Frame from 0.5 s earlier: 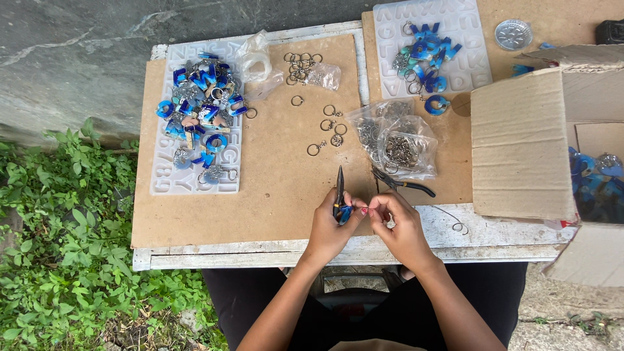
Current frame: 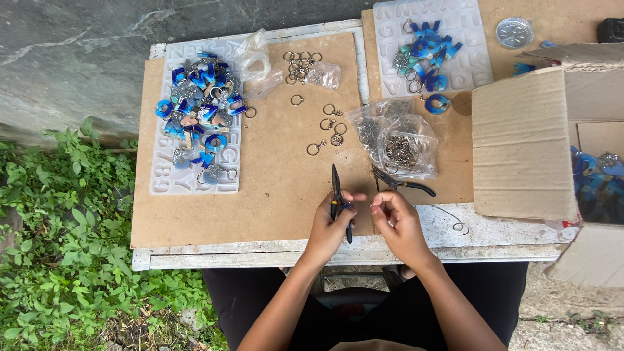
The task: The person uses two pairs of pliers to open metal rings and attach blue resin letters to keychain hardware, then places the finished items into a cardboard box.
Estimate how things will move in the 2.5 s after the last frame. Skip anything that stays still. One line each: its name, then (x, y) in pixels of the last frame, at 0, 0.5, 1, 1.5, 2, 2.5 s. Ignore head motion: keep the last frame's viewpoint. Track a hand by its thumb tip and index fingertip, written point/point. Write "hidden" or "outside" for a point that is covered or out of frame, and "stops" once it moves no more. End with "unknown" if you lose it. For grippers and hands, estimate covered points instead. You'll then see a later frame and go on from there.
black needle-nose pliers with yellow trim: (337, 193) (333, 195) (336, 199) (338, 203) (344, 210) (341, 201)
blue resin letter: (348, 210) (362, 209) (363, 208) (363, 208) (358, 219) hidden
right hand: (376, 210)/(376, 210) (376, 205)/(377, 206) (376, 211)/(376, 211) (376, 211)/(373, 209) (367, 211)/(366, 212) (362, 203)/(360, 202)

